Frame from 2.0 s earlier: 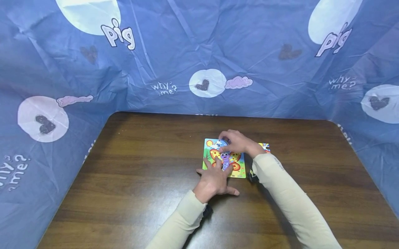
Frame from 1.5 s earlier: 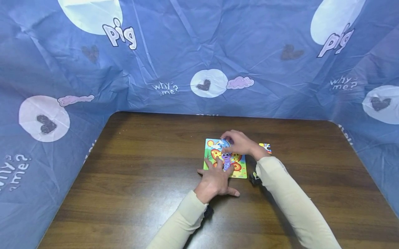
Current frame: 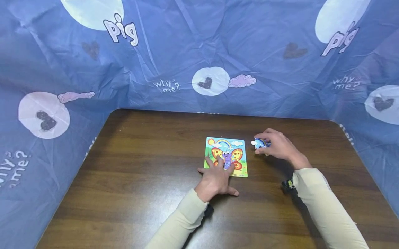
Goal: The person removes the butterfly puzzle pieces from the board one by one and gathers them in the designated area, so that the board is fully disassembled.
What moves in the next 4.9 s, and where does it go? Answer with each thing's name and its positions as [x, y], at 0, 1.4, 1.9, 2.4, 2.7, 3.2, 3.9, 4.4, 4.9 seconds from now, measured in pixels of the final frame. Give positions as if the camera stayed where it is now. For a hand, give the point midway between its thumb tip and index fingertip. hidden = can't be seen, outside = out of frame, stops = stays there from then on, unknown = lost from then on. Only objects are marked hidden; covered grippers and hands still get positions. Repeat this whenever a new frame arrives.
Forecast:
blue rainbow puzzle piece: [259, 143] [285, 148] stops
right hand: [250, 143] [274, 148] [274, 148] [274, 140] [259, 135] [235, 140] [226, 147] stops

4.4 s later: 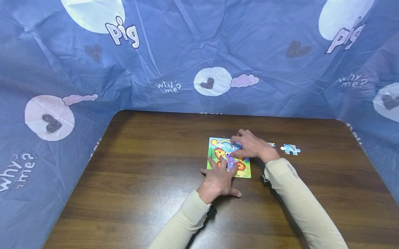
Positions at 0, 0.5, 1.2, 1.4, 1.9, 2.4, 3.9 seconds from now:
cloud and wing-tip corner puzzle piece: [238, 147] [240, 145] [241, 145] [241, 145] [241, 145] [248, 144] [297, 145]
right hand: [228, 149] [231, 147] [232, 145] [233, 145] [234, 143] [239, 143] [285, 145]

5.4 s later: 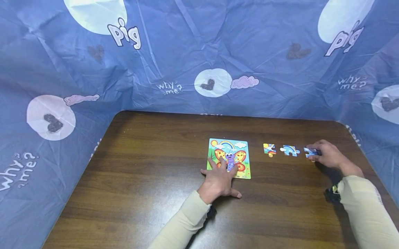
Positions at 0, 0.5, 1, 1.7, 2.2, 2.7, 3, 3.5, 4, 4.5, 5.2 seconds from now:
right hand: [301, 151] [300, 149] [284, 138] [237, 136] [219, 148] [218, 152] stops

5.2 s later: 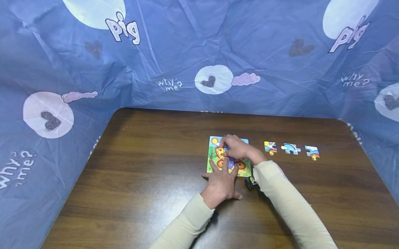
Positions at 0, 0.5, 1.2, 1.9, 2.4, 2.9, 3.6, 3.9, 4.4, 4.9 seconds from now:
green and yellow wing puzzle piece: [218, 153] [218, 152] [217, 152] [230, 146] [242, 147] [259, 153] [272, 165] stops
right hand: [219, 150] [216, 153] [214, 152] [225, 147] [236, 148] [252, 154] [265, 164] stops

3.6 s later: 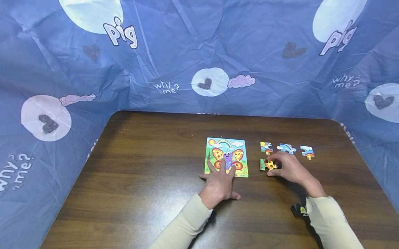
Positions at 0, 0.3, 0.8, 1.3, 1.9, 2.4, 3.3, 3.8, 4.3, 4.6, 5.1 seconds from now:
right hand: [261, 164] [262, 167] [262, 166] [263, 166] [264, 165] [260, 149] [224, 146] [222, 149] stops

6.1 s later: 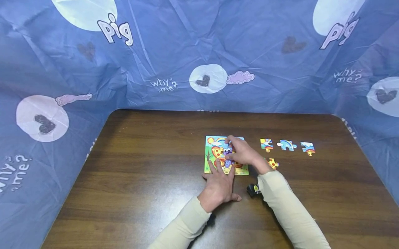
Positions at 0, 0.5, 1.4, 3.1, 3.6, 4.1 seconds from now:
purple butterfly face puzzle piece: [227, 151] [226, 150] [227, 150] [290, 162] [292, 165] [291, 166]
right hand: [222, 149] [225, 147] [227, 144] [285, 154] [287, 158] [285, 158]

